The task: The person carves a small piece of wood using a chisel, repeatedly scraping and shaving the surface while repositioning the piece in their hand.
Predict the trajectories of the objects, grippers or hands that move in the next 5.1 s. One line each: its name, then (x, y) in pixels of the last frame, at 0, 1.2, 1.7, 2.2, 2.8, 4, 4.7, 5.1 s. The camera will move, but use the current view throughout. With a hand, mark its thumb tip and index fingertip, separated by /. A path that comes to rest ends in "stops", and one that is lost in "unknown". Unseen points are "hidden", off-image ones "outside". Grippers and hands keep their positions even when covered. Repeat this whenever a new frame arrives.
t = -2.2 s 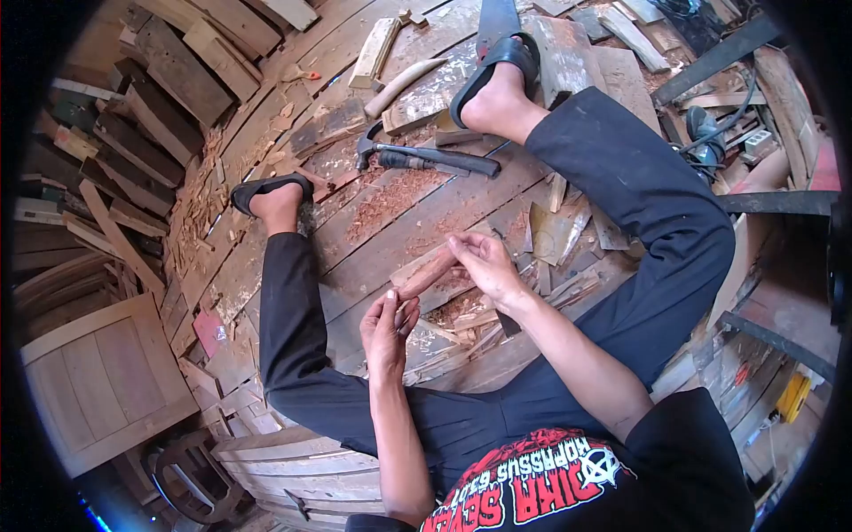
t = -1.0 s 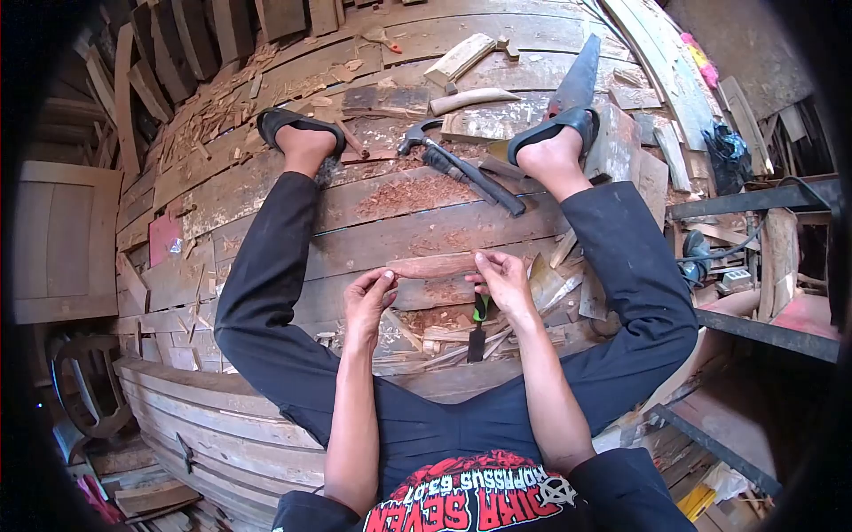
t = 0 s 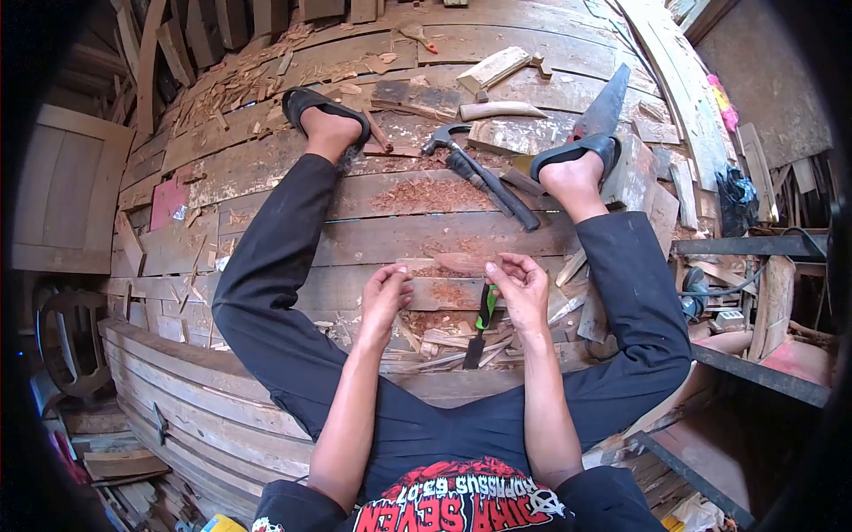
small reddish-brown wood piece: (463, 263) (413, 294) stops
chisel with green and black handle: (482, 323) (479, 319) (501, 278) (468, 260) (453, 281) (474, 237) (442, 271) (439, 264)
left hand: (404, 271)/(406, 267) (414, 300)/(400, 281) (408, 300)/(399, 286) (412, 300)/(402, 292) (407, 302)/(401, 292) (404, 306)/(391, 292) (411, 299)/(395, 289) (407, 306)/(394, 293)
right hand: (489, 266)/(499, 257) (467, 285)/(481, 289) (529, 275)/(535, 289) (467, 280)/(494, 281) (421, 282)/(449, 284) (460, 249)/(475, 221) (426, 253)/(436, 258) (444, 248)/(460, 262)

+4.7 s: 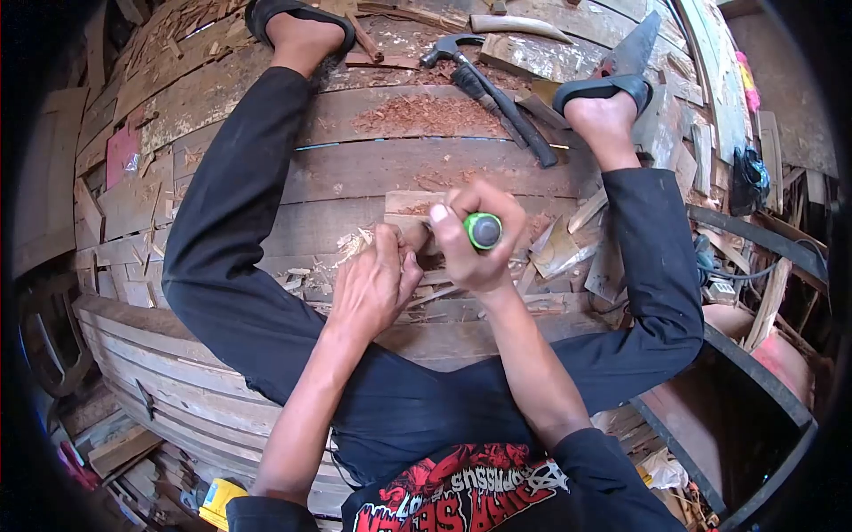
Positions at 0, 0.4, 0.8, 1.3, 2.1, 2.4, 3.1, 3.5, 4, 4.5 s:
chisel with green and black handle: (469, 231) (471, 227) (478, 247) (469, 249) (457, 260) (509, 272) (465, 255) (455, 257) (483, 251) (493, 262)
right hand: (448, 207)/(463, 214) (488, 209)/(510, 231) (479, 234)/(503, 254) (462, 235)/(486, 247) (451, 253)/(472, 269) (545, 301)/(561, 309) (459, 240)/(477, 258) (450, 245)/(476, 254) (497, 241)/(512, 251) (519, 253)/(543, 262)

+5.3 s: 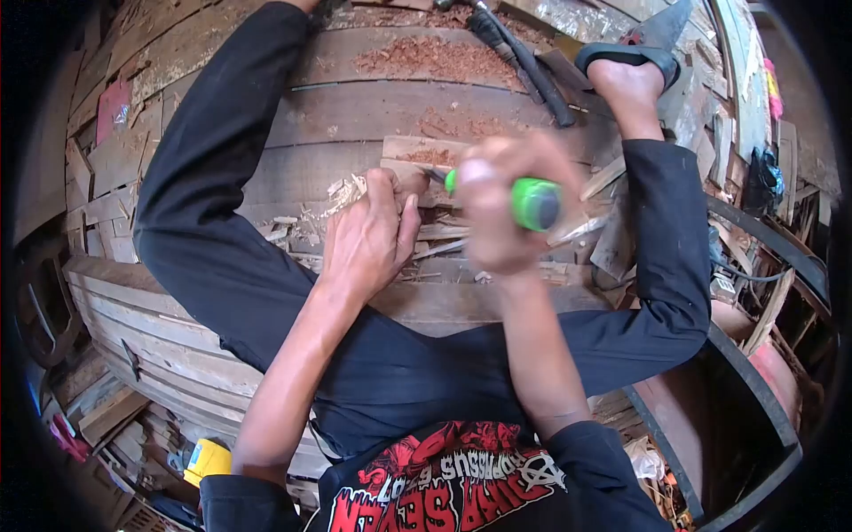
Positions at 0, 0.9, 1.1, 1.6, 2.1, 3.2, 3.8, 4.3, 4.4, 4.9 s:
small reddish-brown wood piece: (410, 185) (411, 189) (407, 186) (408, 190) (405, 193) (411, 195) (415, 194) (414, 198) (412, 202) (409, 195)
chisel with green and black handle: (479, 189) (497, 198) (495, 192) (474, 188) (476, 212) (539, 224) (508, 198) (503, 214) (523, 242) (507, 225)
left hand: (411, 202)/(386, 190) (410, 208)/(391, 194) (411, 207)/(389, 192) (407, 212)/(395, 190) (403, 212)/(384, 188) (408, 223)/(394, 197) (410, 229)/(404, 189) (406, 220)/(408, 183) (406, 222)/(406, 181) (409, 221)/(401, 191)
right hand: (487, 176)/(508, 193) (507, 182)/(532, 200) (519, 175)/(545, 184) (466, 168)/(504, 193) (479, 208)/(509, 216) (583, 295)/(590, 297) (524, 183)/(549, 217) (475, 215)/(518, 234) (485, 249)/(524, 263) (511, 217)/(541, 253)

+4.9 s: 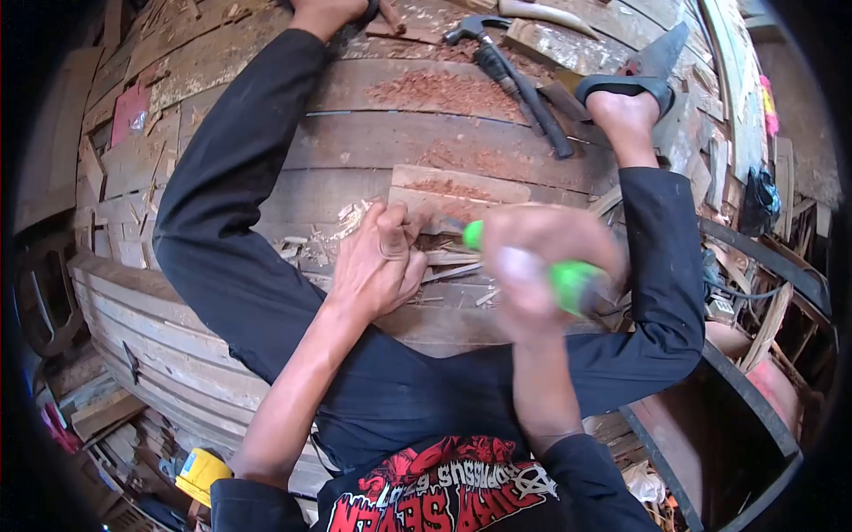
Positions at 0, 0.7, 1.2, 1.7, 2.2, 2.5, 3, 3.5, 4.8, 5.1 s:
chisel with green and black handle: (502, 249) (505, 239) (575, 241) (497, 245) (467, 228) (476, 223) (484, 239) (477, 230) (498, 231) (494, 229)
left hand: (416, 246)/(410, 218) (408, 249)/(404, 209) (410, 238)/(395, 215) (417, 242)/(398, 226) (414, 240)/(399, 224) (404, 236)/(392, 220) (415, 253)/(406, 231) stops
right hand: (505, 242)/(531, 273) (513, 247)/(543, 259) (643, 253)/(630, 265) (445, 230)/(473, 247) (463, 212)/(479, 232) (480, 215)/(514, 234) (493, 251)/(520, 270) (475, 227)/(504, 250) (492, 229)/(523, 249) (508, 229)/(526, 205)

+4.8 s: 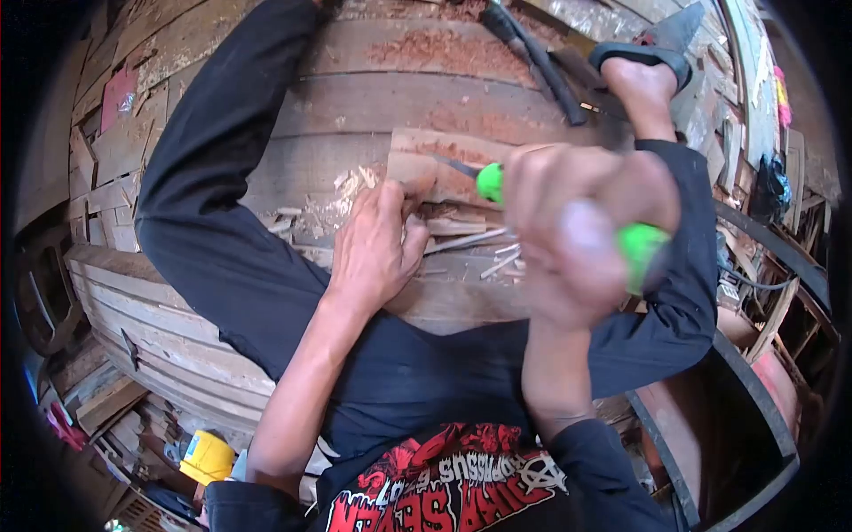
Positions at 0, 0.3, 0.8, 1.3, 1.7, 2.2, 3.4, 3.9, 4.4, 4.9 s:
small reddish-brown wood piece: (414, 192) (415, 195) (418, 202) (419, 189) (417, 189) (418, 187) (417, 188) (419, 186) (426, 205) (436, 244)
chisel with green and black handle: (523, 196) (521, 192) (487, 195) (504, 193) (498, 184) (498, 189) (613, 198) (596, 227) (531, 220) (625, 222)
left hand: (411, 222)/(407, 197) (411, 225)/(407, 197) (419, 214)/(413, 192) (416, 214)/(408, 186) (418, 211)/(410, 182) (413, 210)/(409, 181) (401, 212)/(398, 180) (414, 208)/(406, 176) (431, 205)/(418, 192) (450, 277)/(415, 265)
right hand: (517, 193)/(551, 220) (540, 193)/(560, 164) (448, 170)/(463, 147) (502, 172)/(529, 202) (497, 160)/(521, 195) (482, 160)/(508, 190) (635, 187)/(643, 229) (640, 242)/(642, 266) (510, 196)/(535, 230) (671, 184)/(662, 221)

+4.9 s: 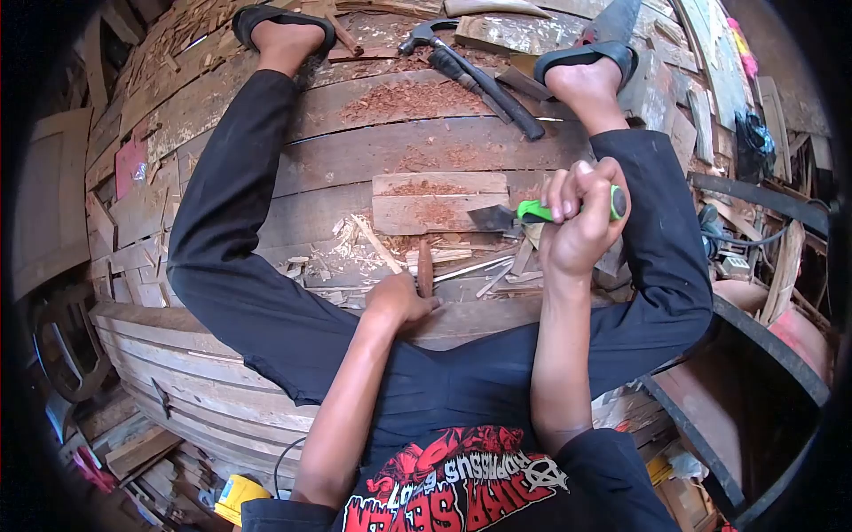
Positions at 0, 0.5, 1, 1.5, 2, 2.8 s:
small reddish-brown wood piece: (425, 270) (435, 265) (436, 265) (445, 264) (439, 224) (446, 212)
chisel with green and black handle: (549, 210) (592, 220) (602, 219) (598, 218) (591, 217) (582, 216)
left hand: (439, 297)/(410, 292) (440, 292)/(414, 279) (442, 295)/(419, 267) (446, 278)/(427, 275) (430, 243)/(427, 219) (415, 187)/(428, 197)
right hand: (584, 164)/(586, 200) (623, 171)/(623, 203) (620, 170)/(618, 199) (613, 166)/(612, 194) (602, 165)/(601, 196) (585, 163)/(588, 191)

